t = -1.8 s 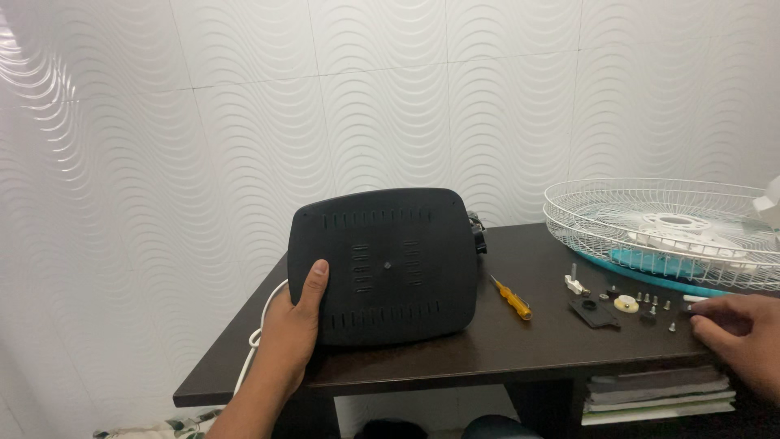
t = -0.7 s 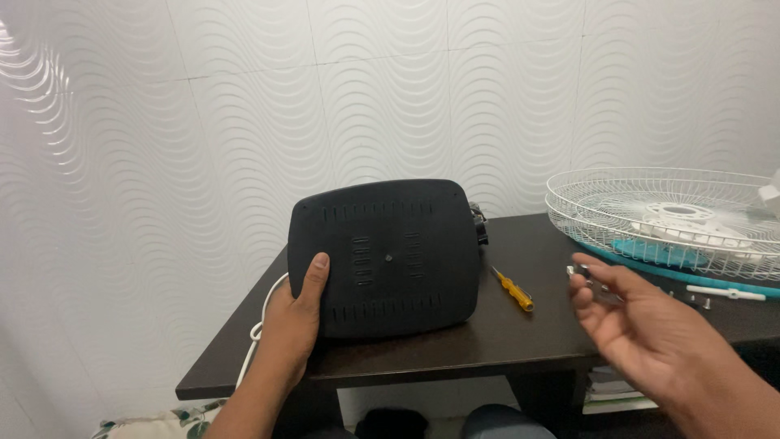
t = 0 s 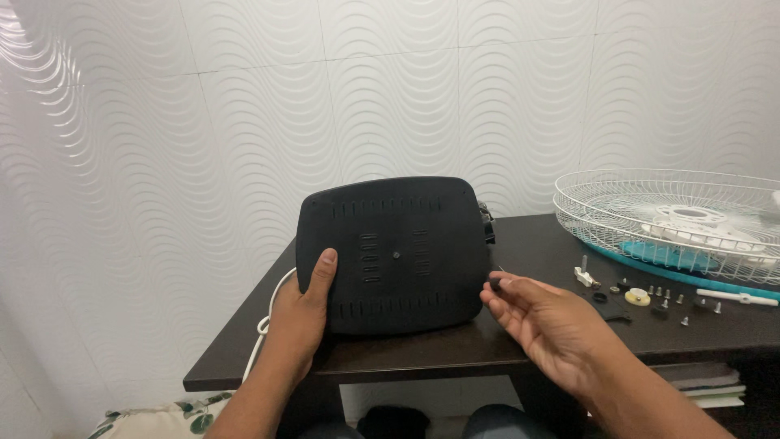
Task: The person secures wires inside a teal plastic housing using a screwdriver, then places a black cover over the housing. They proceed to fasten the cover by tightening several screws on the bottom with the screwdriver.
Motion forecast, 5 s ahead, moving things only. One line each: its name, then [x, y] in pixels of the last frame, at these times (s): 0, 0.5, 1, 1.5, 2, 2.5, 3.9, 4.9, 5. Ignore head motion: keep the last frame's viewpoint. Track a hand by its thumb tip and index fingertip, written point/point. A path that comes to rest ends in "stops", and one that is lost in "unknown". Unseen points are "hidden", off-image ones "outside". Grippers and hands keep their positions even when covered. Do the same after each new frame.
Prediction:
black fan base with vented cover: [394, 255] [394, 253] [394, 254] [395, 255] [397, 254] [394, 254] [381, 229] [388, 229] [390, 229]
yellow screwdriver: [514, 281] [514, 281] [514, 281] [514, 281] [514, 281] [514, 281] hidden [516, 308] [511, 317]
black rubber foot with screw: [495, 284] [480, 303] [477, 307] [477, 309] [477, 305] [476, 305] [451, 298] stops
left hand: [328, 249]/[340, 272] [329, 249]/[343, 270] [329, 249]/[343, 272] [329, 251]/[343, 274] [331, 252]/[344, 276] [328, 251]/[343, 271] [440, 286]/[431, 281] [427, 288]/[434, 298] [428, 288]/[433, 296]
right hand: [506, 281]/[493, 283] [483, 302]/[483, 303] [483, 309]/[484, 308] [478, 314]/[483, 314] [476, 308]/[483, 311] [475, 304]/[481, 293] [459, 289]/[472, 275] [500, 309]/[504, 304] [488, 316]/[496, 307]

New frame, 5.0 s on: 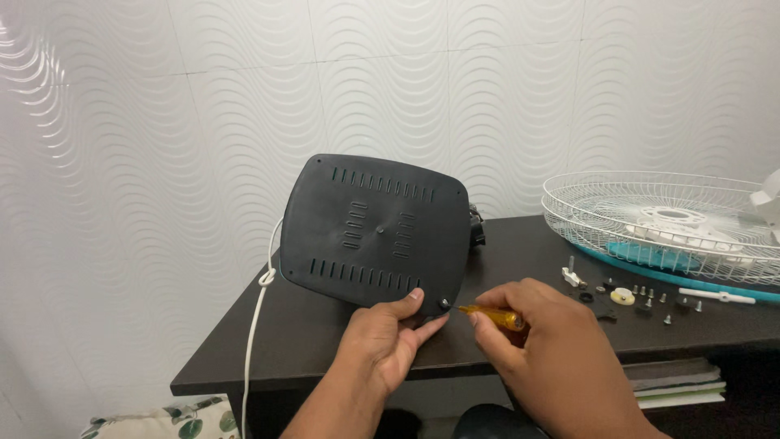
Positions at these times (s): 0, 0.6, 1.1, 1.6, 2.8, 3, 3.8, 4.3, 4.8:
yellow screwdriver: [492, 316] [483, 317] [483, 318] [483, 317] [490, 307] [486, 305] [494, 302] [493, 297] [492, 295]
right hand: [475, 317]/[482, 308] [473, 330]/[475, 313] [474, 332]/[475, 317] [474, 327]/[483, 308] [476, 308]/[497, 310] [472, 312]/[491, 295] [476, 308]/[501, 300] [478, 301]/[496, 292] [479, 301]/[496, 292]

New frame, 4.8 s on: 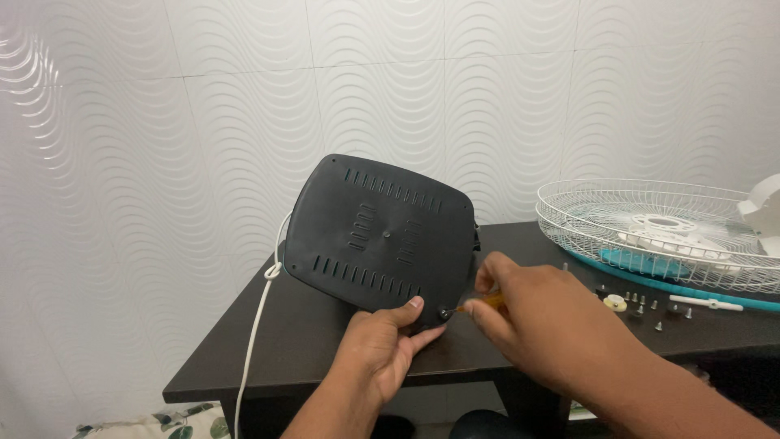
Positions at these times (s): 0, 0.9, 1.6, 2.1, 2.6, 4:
right hand: [476, 307]/[493, 298] [474, 310]/[492, 300] [477, 314]/[479, 295] [473, 314]/[479, 295] [474, 307]/[483, 292] [459, 297]/[482, 292]

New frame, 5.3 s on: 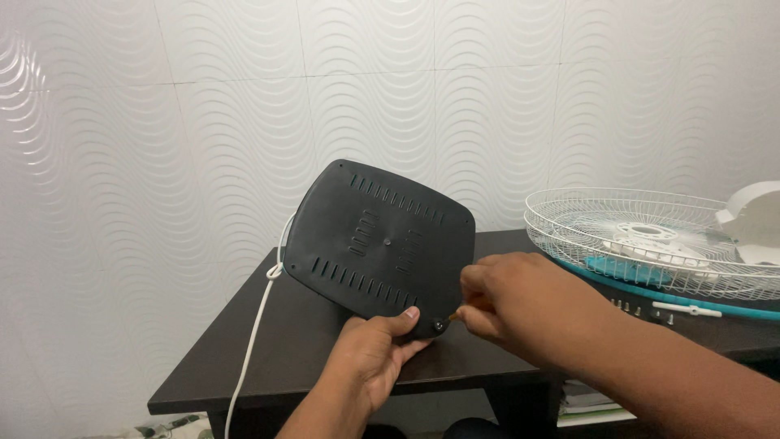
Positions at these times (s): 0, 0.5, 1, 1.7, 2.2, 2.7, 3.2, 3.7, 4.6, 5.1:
black fan base with vented cover: [384, 244] [385, 243] [386, 243] [393, 245] [399, 247] [400, 245] [402, 246] [404, 247] stops
yellow screwdriver: [473, 305] [474, 305] [477, 298] [481, 310] [487, 317] [483, 312] [488, 315] [495, 309] [484, 319] [491, 313]
right hand: [463, 320]/[481, 313] [465, 320]/[472, 305] [470, 317]/[478, 304] [459, 321]/[471, 320] [475, 333]/[480, 320] [478, 328]/[483, 309] [474, 326]/[486, 310] [478, 325]/[487, 315] [480, 334]/[473, 317] [471, 322]/[494, 336]

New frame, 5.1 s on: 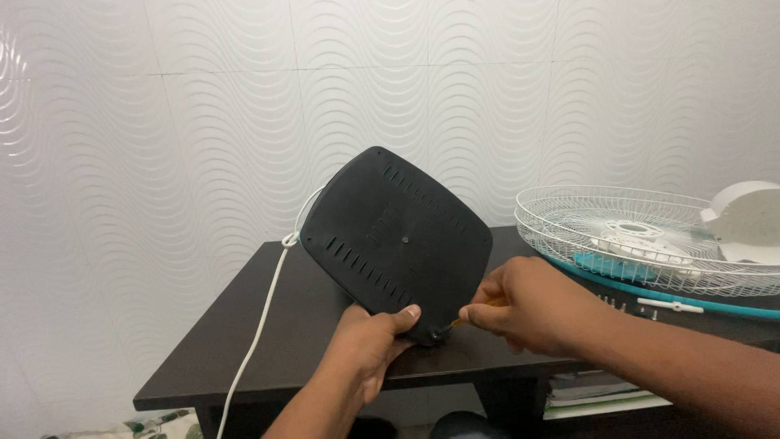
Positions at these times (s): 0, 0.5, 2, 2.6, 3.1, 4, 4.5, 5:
black fan base with vented cover: [401, 241] [398, 241] [398, 242] [399, 243] [388, 242] [373, 260] [375, 275] [377, 276]
yellow screwdriver: [480, 309] [465, 321] [463, 315] [460, 324] [518, 282] hidden hidden hidden
black rubber foot with screw: [435, 333] [435, 332] [434, 331] [434, 333] [432, 330] [461, 320] [459, 328] [459, 335]
left hand: [413, 301]/[401, 317] [415, 301]/[403, 313] [411, 305]/[394, 319] [414, 301]/[402, 315] [406, 302]/[393, 324] [426, 269]/[428, 300] [437, 253]/[435, 186] [450, 250]/[443, 202]
right hand: [461, 317]/[483, 331] [464, 335]/[461, 322] [458, 313]/[477, 322] [456, 318]/[481, 337] [494, 284]/[504, 313] [458, 259]/[451, 277] [456, 265]/[446, 284] [459, 258]/[461, 296]

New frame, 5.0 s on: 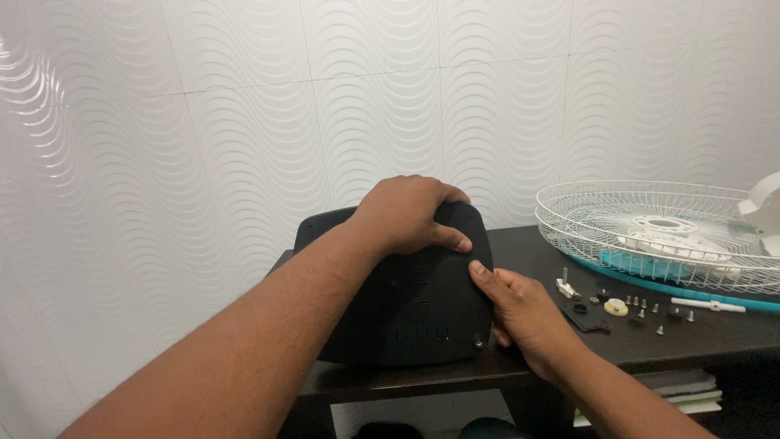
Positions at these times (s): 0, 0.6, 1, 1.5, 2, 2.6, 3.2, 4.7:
yellow screwdriver: hidden [546, 265] [712, 304] [685, 320] [672, 299] [515, 223] [485, 209] [486, 211]
small silver screw: [659, 329] [659, 329] [659, 329] [654, 330] [638, 305] [491, 232] [459, 218] hidden
right hand: [476, 262]/[480, 301] [534, 270]/[523, 291] [680, 319]/[688, 310] [655, 336]/[668, 343] [641, 310]/[659, 318] [496, 238]/[495, 236] [466, 222]/[470, 223] [457, 218]/[458, 217]

